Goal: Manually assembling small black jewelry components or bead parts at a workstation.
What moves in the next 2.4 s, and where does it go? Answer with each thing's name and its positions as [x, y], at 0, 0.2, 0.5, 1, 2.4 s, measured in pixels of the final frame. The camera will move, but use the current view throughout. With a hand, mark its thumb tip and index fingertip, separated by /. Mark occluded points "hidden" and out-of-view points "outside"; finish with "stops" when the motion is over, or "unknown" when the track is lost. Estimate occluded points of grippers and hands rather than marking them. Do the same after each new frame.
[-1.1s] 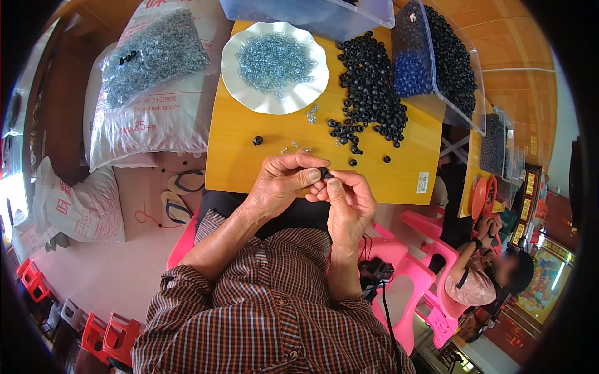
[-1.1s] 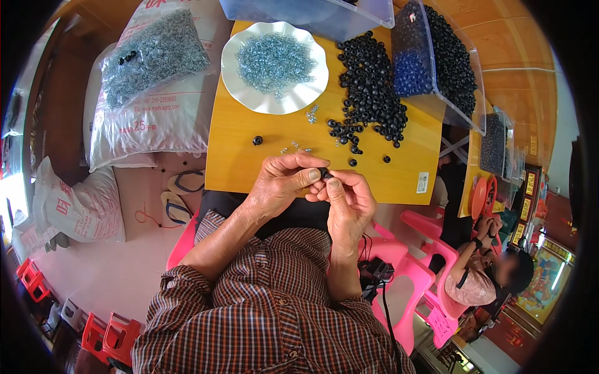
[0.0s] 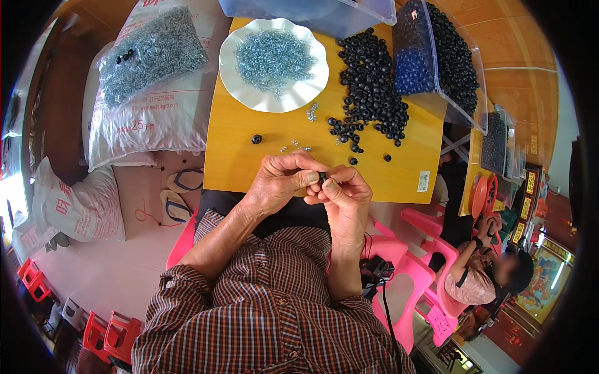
small black bead component: [322, 177] [321, 177] [323, 177] [324, 176] [237, 147]
left hand: [314, 175]/[322, 171] [314, 175]/[321, 170] [316, 175]/[325, 169] [317, 173]/[327, 168] [229, 152]/[231, 137]
right hand: [329, 178]/[329, 181] [327, 178]/[328, 184] [329, 176]/[328, 181] [334, 179]/[331, 179] [361, 156]/[364, 150]

